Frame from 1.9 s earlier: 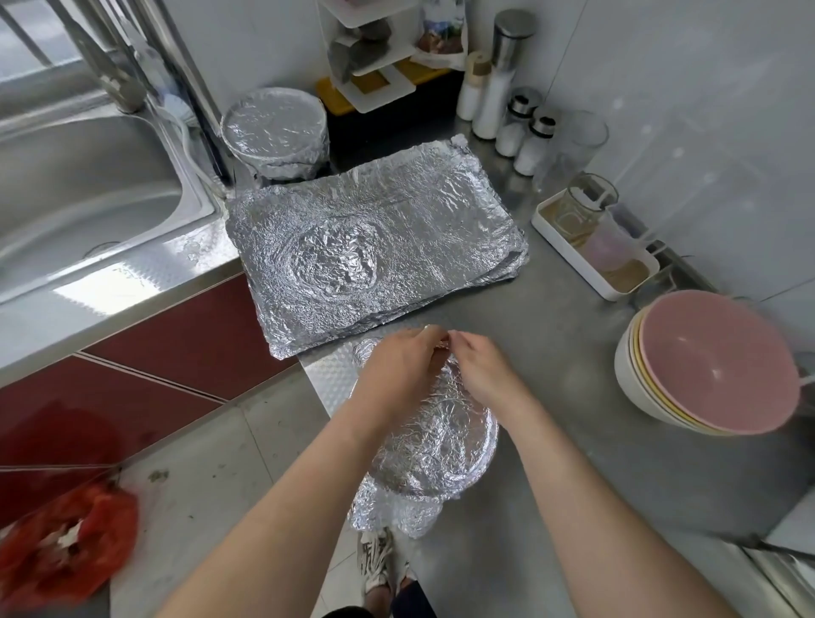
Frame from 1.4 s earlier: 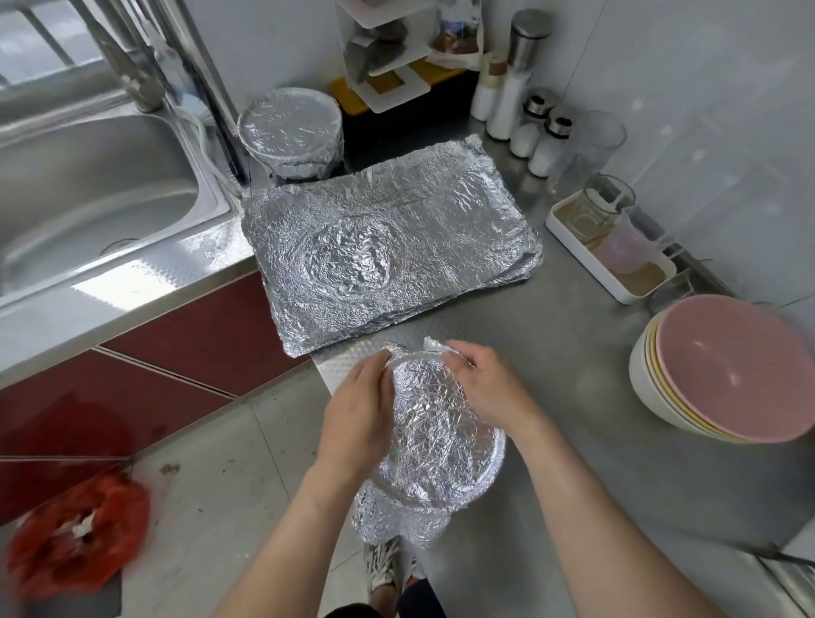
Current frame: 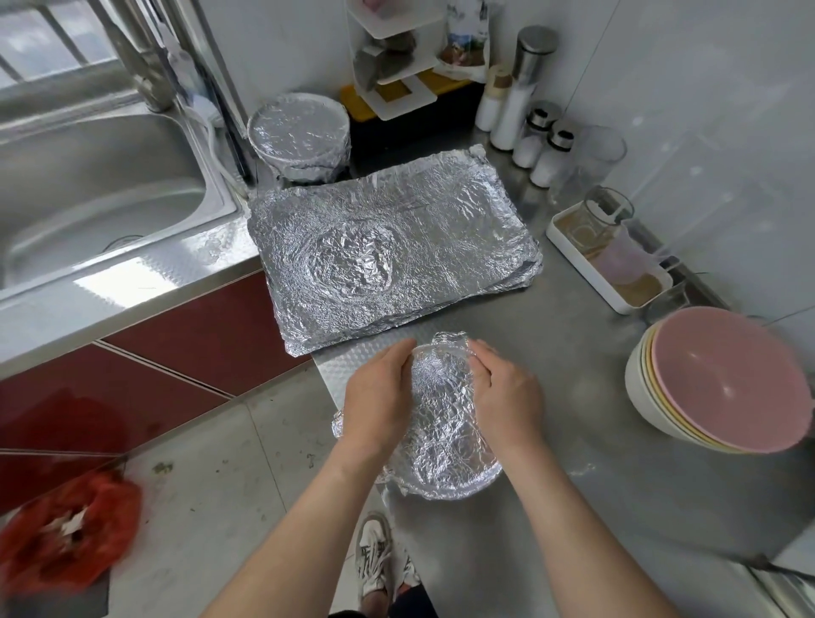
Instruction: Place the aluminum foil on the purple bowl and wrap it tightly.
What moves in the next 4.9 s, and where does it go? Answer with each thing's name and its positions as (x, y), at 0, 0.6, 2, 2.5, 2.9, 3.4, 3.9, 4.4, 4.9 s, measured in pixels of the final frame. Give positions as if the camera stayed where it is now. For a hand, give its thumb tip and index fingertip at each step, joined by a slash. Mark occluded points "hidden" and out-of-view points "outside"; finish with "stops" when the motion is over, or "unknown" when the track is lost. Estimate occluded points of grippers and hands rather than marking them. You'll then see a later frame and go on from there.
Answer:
foil-covered bowl: (441, 423) (442, 434) (440, 418) (439, 420) (434, 430) (436, 431) (433, 433) (431, 434) (425, 402)
left hand: (409, 350)/(412, 334) (416, 354)/(428, 341) (388, 399)/(400, 344) (384, 380)/(385, 348) (398, 372)/(404, 342) (392, 375)/(392, 347) (398, 366)/(401, 340) (394, 366)/(409, 336) (362, 372)/(360, 349)
right hand: (473, 355)/(471, 337) (456, 351)/(451, 375) (487, 367)/(488, 347) (474, 349)/(482, 379) (474, 369)/(482, 400) (440, 349)/(436, 343) (448, 352)/(451, 331) (450, 358)/(434, 357) (475, 347)/(471, 339)

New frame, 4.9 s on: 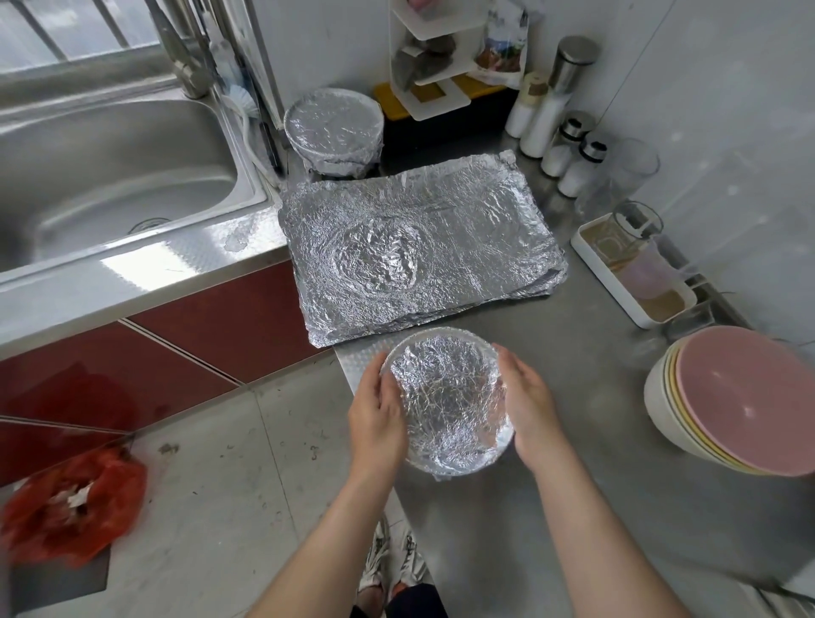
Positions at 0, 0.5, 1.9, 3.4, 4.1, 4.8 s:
foil-covered bowl: (447, 401) (453, 400) (472, 382) (484, 355) (500, 283) (445, 169)
single aluminum foil sheet: (420, 245) (420, 245) (420, 245) (421, 243) (443, 339) (459, 345)
stack of aluminum foil sheets: (428, 257) (428, 257) (428, 257) (423, 255) (442, 349) (459, 354)
left hand: (387, 367)/(385, 344) (390, 351)/(389, 335) (392, 349)/(379, 349) (385, 321)/(396, 289) (426, 395)/(432, 374) (390, 156)/(398, 155)
right hand: (499, 350)/(494, 343) (497, 334)/(487, 328) (556, 349)/(554, 339) (533, 331)/(519, 345) (552, 283)/(541, 298) (501, 155)/(492, 170)

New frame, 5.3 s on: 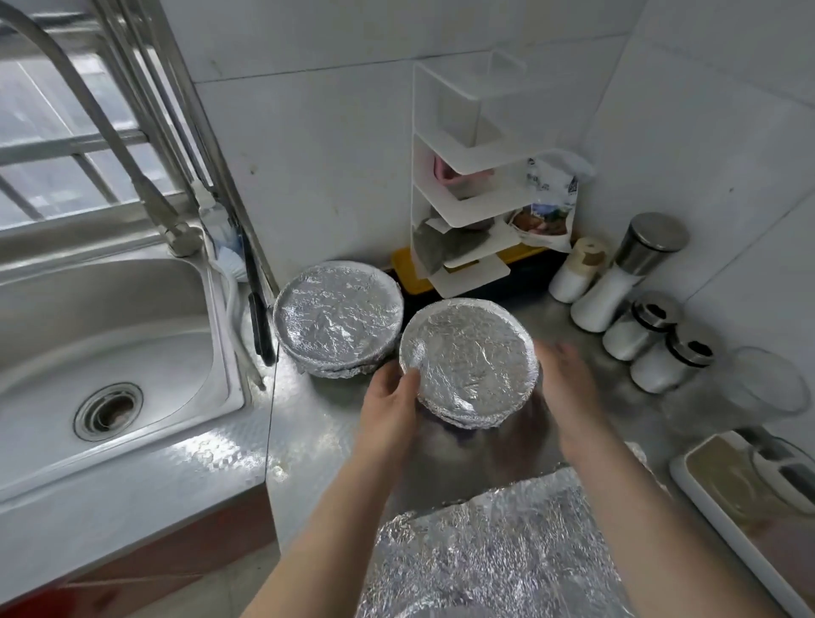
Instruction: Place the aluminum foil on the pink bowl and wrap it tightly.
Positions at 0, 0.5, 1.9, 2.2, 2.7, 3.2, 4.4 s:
foil-covered bowl: (467, 362) (468, 359) (543, 317) stops
single aluminum foil sheet: (497, 561) (497, 561) (497, 561) outside (445, 564) (439, 551) (433, 522)
stack of aluminum foil sheets: (497, 567) (497, 567) (497, 567) outside (457, 592) (459, 602) (304, 611)
left hand: (424, 366)/(421, 362) (324, 352)/(352, 378) (458, 502)/(459, 463) (422, 585)/(413, 541) (386, 466)/(413, 457) (453, 502)/(485, 450) outside
right hand: (533, 340)/(529, 355) (506, 389)/(503, 387) (580, 413)/(571, 386) (587, 573)/(601, 494) outside outside outside

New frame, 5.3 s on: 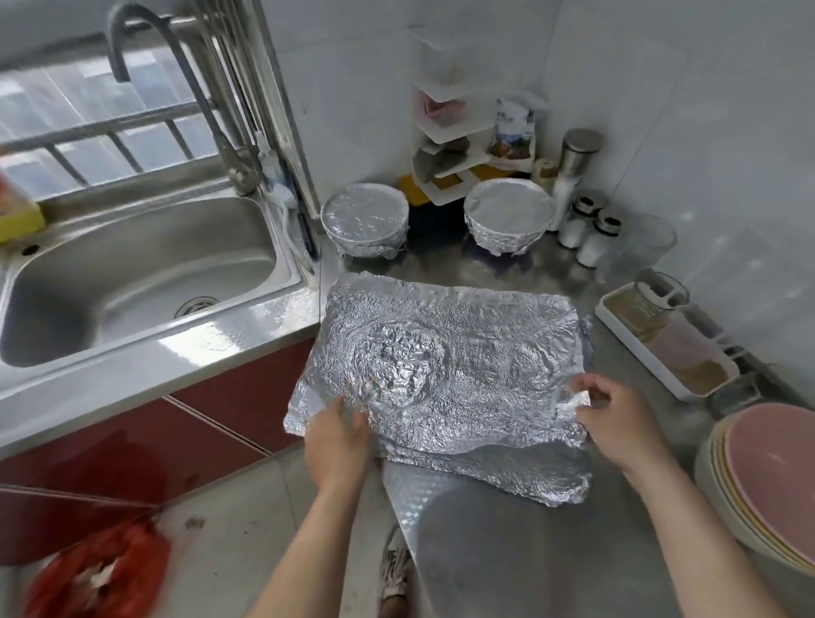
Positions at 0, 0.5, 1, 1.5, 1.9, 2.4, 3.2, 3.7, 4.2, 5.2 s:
single aluminum foil sheet: (443, 367) (478, 366) (488, 399) (466, 380) (464, 367) (463, 367) (459, 366) (461, 363) (461, 364) (459, 371)
left hand: (355, 409)/(348, 402) (367, 343)/(360, 294) (373, 492)/(418, 471) (379, 438)/(382, 442) (381, 404)/(371, 420) (381, 405)/(374, 407) (470, 428)/(444, 376) (477, 436)/(440, 374) (446, 439)/(405, 366) (381, 446)/(368, 410)
right hand: (586, 412)/(563, 386) (587, 505)/(557, 475) (431, 521)/(433, 467) (562, 514)/(525, 443) (548, 431)/(571, 457) (546, 412)/(558, 439) (545, 411)/(557, 433) (507, 417)/(495, 413) (549, 419)/(535, 413) (552, 414)/(538, 409)

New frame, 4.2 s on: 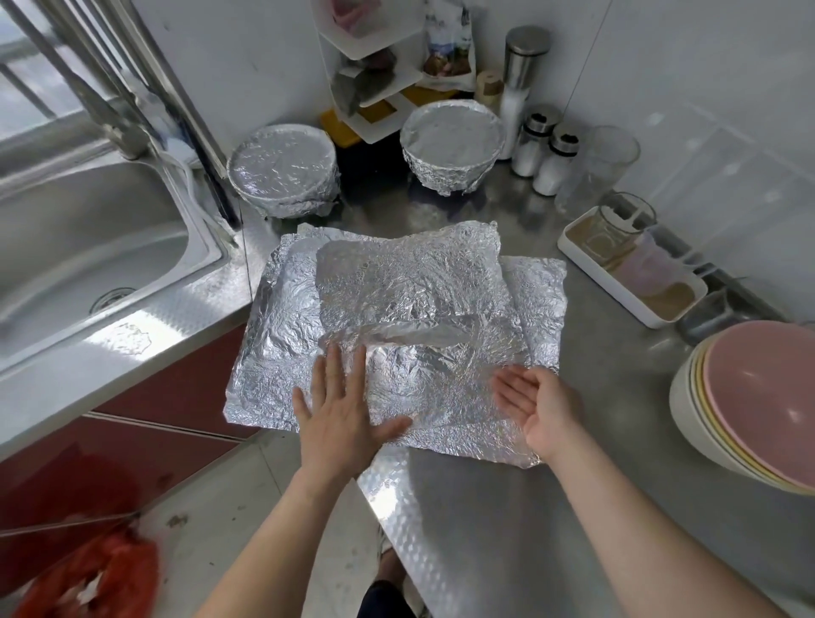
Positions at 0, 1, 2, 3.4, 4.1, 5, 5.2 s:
single aluminum foil sheet: (418, 329) (417, 336) (454, 325) (590, 245) (251, 174) (512, 248) (446, 168)
pink bowl: (764, 403) (764, 403) (764, 403) outside (505, 323) (499, 370) (499, 370)
left hand: (412, 413)/(355, 341) (342, 432)/(322, 394) (457, 424)/(458, 364) (477, 303)/(499, 338) (213, 245)/(178, 181) (423, 289)/(416, 286) (323, 192)/(344, 248)
right hand: (519, 372)/(504, 369) (522, 367)/(507, 363) (490, 377)/(465, 351) (807, 387)/outside (515, 397)/(506, 372) (691, 190)/(707, 150) (640, 213)/(736, 136)

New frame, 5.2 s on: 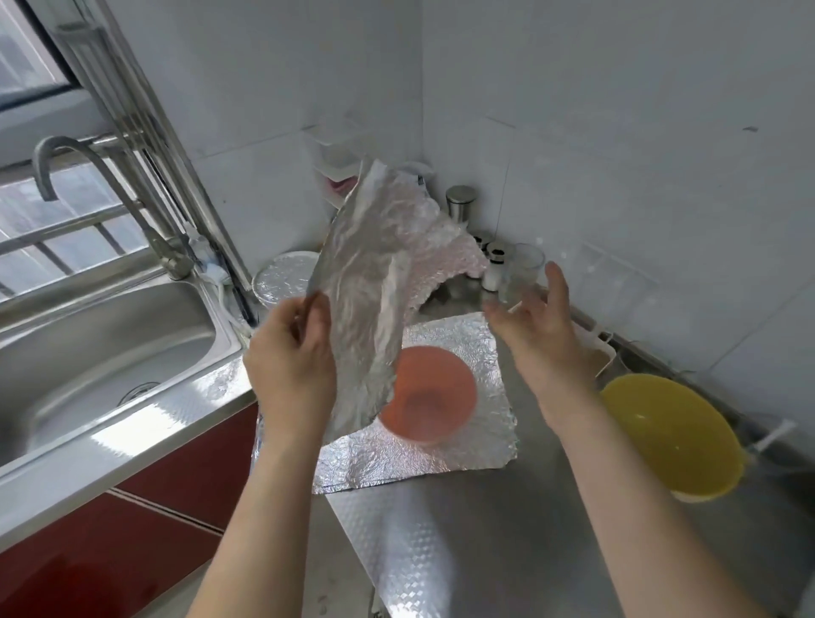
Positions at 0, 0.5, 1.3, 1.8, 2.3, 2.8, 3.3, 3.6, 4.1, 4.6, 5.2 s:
single aluminum foil sheet: (379, 280) (349, 259) (413, 383) (415, 396) (417, 397) (417, 400) (419, 406) (415, 408) (419, 398) (417, 398) (440, 427)
left hand: (318, 295)/(328, 322) (288, 273)/(309, 293) (403, 430)/(376, 395) (358, 451)/(325, 405) (414, 440)/(412, 393) (374, 413)/(335, 382) (369, 413)/(348, 417) (355, 418)/(313, 385) (416, 444)/(418, 437) (409, 457)/(415, 438) (425, 461)/(430, 462)
right hand: (481, 297)/(536, 256) (430, 327)/(471, 278) (473, 421)/(483, 404) (489, 440)/(496, 423) (479, 388)/(491, 388) (467, 398)/(487, 374) (466, 398)/(494, 380) (470, 398)/(490, 371) (472, 393)/(493, 371) (476, 391)/(490, 377) (511, 424)/(521, 400)

